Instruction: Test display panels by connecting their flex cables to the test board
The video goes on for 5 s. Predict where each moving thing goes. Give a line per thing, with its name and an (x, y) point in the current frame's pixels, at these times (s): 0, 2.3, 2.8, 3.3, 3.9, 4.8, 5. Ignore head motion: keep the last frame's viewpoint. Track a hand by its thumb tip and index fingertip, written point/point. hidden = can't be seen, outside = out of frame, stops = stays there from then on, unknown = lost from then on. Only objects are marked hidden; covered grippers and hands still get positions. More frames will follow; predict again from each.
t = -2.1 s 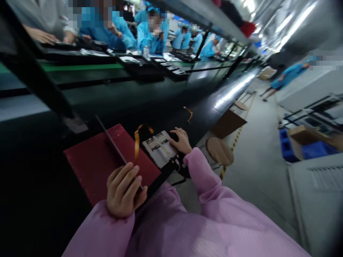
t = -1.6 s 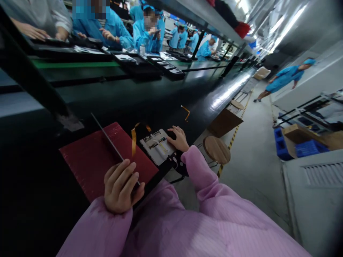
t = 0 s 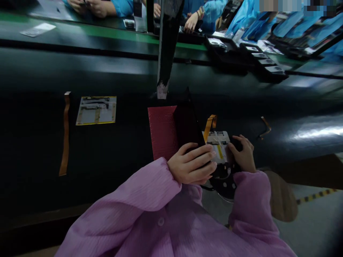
black display panel: (189, 127) (190, 124) hidden hidden (197, 129) stops
left hand: (212, 176)/(216, 166) (210, 169)/(206, 153) unknown

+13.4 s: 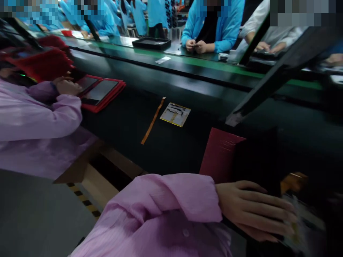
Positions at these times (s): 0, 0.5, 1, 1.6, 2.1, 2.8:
black display panel: (257, 166) (266, 173) (299, 194) (292, 189) (285, 183) (280, 180)
left hand: (275, 243)/(280, 232) (274, 241)/(281, 226) (276, 241)/(297, 241) (273, 237)/(296, 239) (274, 237)/(287, 236) (277, 242)/(284, 236)

